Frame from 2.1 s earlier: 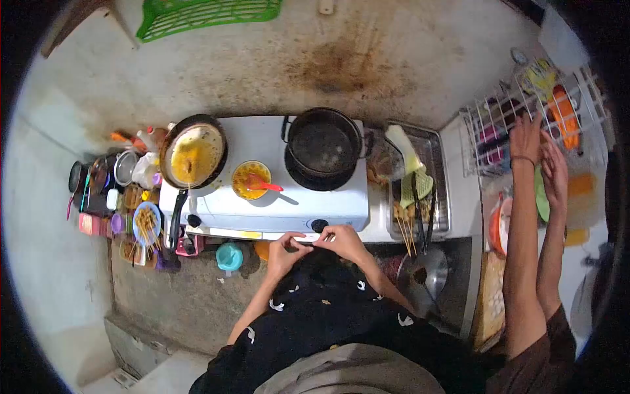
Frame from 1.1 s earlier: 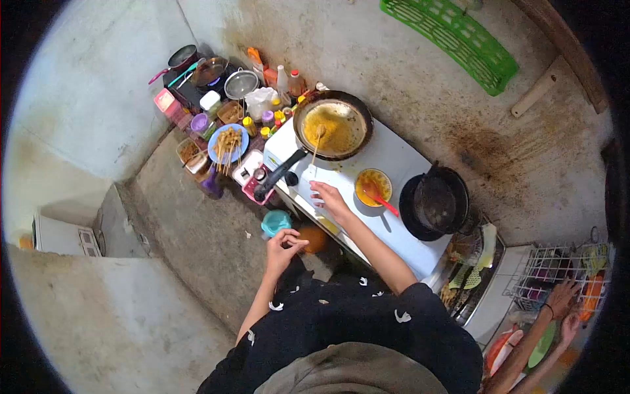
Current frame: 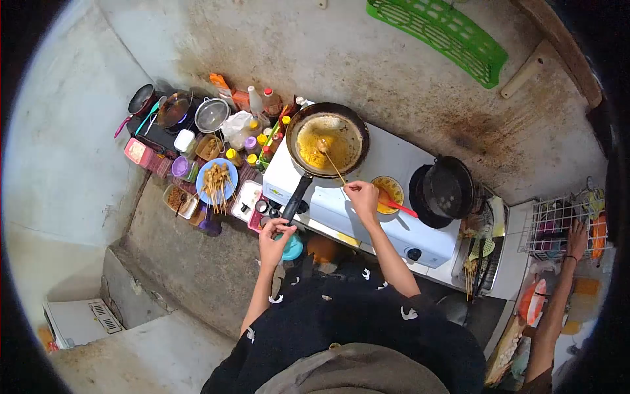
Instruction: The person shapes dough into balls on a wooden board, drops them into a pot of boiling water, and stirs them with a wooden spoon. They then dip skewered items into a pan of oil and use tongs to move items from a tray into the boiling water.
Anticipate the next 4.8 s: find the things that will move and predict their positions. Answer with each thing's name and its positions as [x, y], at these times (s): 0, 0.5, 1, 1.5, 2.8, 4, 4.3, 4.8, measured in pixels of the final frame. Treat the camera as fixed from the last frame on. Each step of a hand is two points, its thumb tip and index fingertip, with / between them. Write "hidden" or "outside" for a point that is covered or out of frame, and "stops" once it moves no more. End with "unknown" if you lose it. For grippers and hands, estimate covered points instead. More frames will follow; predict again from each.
left hand: [293, 228]/[286, 222] [297, 231]/[290, 224] [298, 231]/[291, 224] [260, 226]/[260, 221] [299, 197]/[295, 206] [308, 204]/[304, 211] [308, 204]/[304, 213] [285, 203]/[293, 205]
right hand: [347, 185]/[349, 185] [350, 188]/[350, 184] [343, 194]/[343, 189] [344, 195]/[351, 185] [334, 223]/[333, 223] [339, 226]/[335, 229] [334, 230]/[333, 232] [332, 230]/[340, 235]

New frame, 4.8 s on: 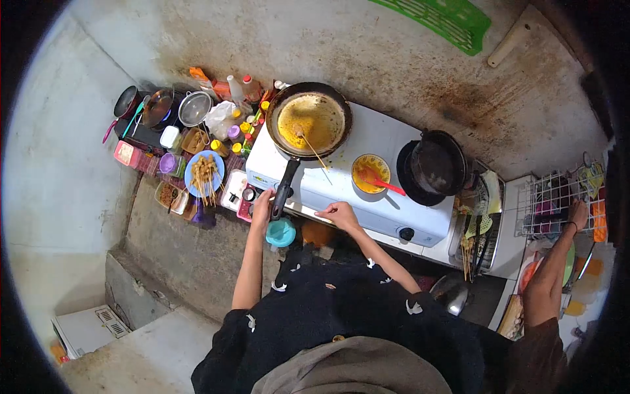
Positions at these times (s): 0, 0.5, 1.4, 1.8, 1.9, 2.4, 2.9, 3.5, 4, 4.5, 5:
wooden skewer with egg-coated piece: [308, 143] [308, 143] [308, 143] [307, 147] [307, 147] [306, 146] [314, 142] [328, 149] [327, 156] [327, 151] [333, 149]
left hand: [267, 189]/[276, 191] [307, 228]/[310, 230] [270, 212]/[259, 199] [268, 218]/[262, 207] [269, 219]/[264, 207] [268, 220]/[265, 210] [269, 217]/[265, 207] [273, 212]/[268, 203] stops
right hand: [317, 213]/[326, 218] [315, 215]/[315, 219] [335, 170]/[334, 168] [336, 167]/[330, 167] [335, 167]/[330, 168] [325, 170]/[326, 168] [335, 152]/[336, 147] [349, 159]/[348, 155] [347, 167]/[346, 162] [349, 163]/[347, 160] [348, 160]/[347, 160]

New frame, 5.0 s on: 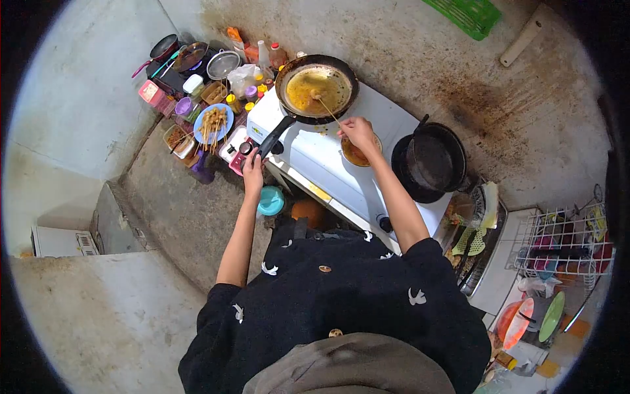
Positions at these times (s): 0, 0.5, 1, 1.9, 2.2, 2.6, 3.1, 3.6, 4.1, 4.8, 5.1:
right hand: [341, 125]/[341, 126] [335, 126]/[334, 125] [332, 126]/[332, 124] [334, 124]/[335, 123] [333, 127]/[333, 126] [328, 128]/[329, 128] [326, 126]/[325, 126] [335, 128]/[335, 125] [325, 127]/[326, 124] stops

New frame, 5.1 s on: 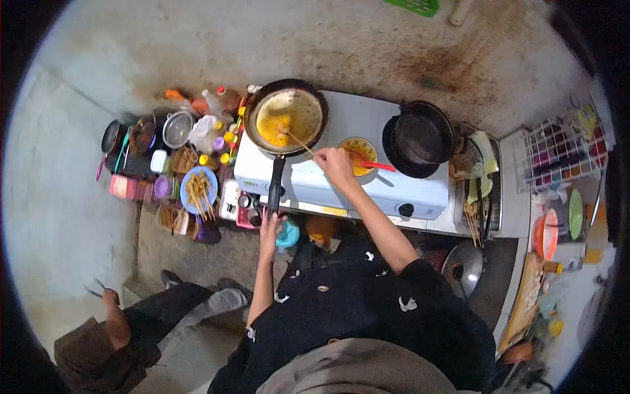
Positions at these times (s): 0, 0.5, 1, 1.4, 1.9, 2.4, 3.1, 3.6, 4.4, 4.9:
small white dough ball: hidden hidden hidden hidden hidden [544, 277] [492, 242] [458, 164] [450, 130] hidden
small white dough ball: hidden hidden hidden hidden hidden [544, 284] [513, 240] [468, 160] hidden hidden
left hand: [276, 216]/[275, 209] [335, 256]/[330, 259] [409, 294]/[407, 293] [482, 317]/[487, 315] [534, 282]/[540, 275] [543, 278]/[546, 276] [492, 246]/[493, 231] [460, 166]/[456, 154] [450, 125]/[452, 122] [526, 221]/[530, 213]
right hand: [317, 157]/[315, 153] [363, 221]/[363, 218] [431, 297]/[432, 290] [479, 323]/[482, 318] [536, 291]/[541, 285] [542, 286]/[545, 284] [514, 243]/[513, 237] [470, 162]/[471, 159] [470, 139]/[470, 136] [531, 228]/[532, 224]

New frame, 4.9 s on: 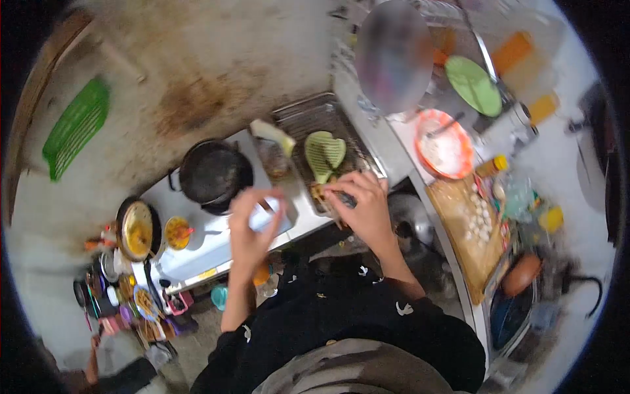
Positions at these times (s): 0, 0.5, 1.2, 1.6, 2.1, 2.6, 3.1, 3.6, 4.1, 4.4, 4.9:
small white dough ball: hidden hidden [480, 200] [479, 200] [482, 209] [462, 207] [335, 220] [238, 242] [228, 234] [235, 224] [213, 183]
small white dough ball: hidden hidden [494, 222] [491, 221] [497, 219] [485, 214] [382, 201] [226, 187] hidden hidden hidden
left hand: [282, 208]/[278, 196] [441, 247]/[444, 237] [478, 207]/[480, 195] [478, 206]/[479, 196] [485, 209]/[485, 205] [465, 211]/[465, 198] [331, 219]/[334, 206] [237, 244]/[237, 236] [227, 238]/[223, 227] [232, 229]/[235, 219] [253, 239]/[255, 230]
right hand: [330, 195]/[330, 188] [461, 242]/[462, 235] [495, 226]/[496, 222] [492, 223]/[493, 219] [498, 221]/[495, 212] [489, 218]/[482, 205] [393, 201]/[380, 192] [227, 189]/[227, 182] [217, 195]/[213, 189] [235, 231]/[228, 221] [215, 182]/[217, 180]

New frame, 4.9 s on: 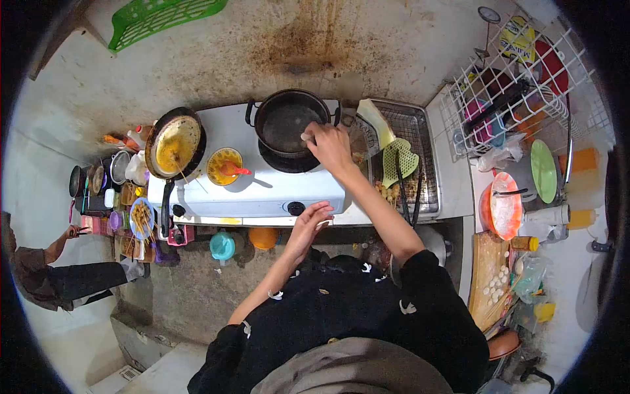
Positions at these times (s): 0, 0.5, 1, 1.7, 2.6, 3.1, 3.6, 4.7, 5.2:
small white dough ball: hidden hidden hidden hidden [495, 274] [382, 239] [306, 207] hidden hidden
small white dough ball: hidden hidden hidden [501, 299] [506, 281] [407, 224] [308, 144] hidden hidden
left hand: [325, 212]/[327, 204] [371, 234]/[375, 226] [450, 279]/[457, 274] [494, 282]/[504, 279] [494, 277]/[496, 273] [384, 246]/[384, 233] [309, 210]/[309, 200] [294, 202]/[293, 190] [285, 188]/[306, 177]
right hand: [309, 137]/[312, 136] [384, 204]/[390, 203] [470, 279]/[468, 275] [498, 301]/[502, 297] [504, 285]/[507, 277] [409, 228]/[405, 220] [311, 145]/[309, 142] [303, 141]/[302, 137] [285, 216]/[286, 186]

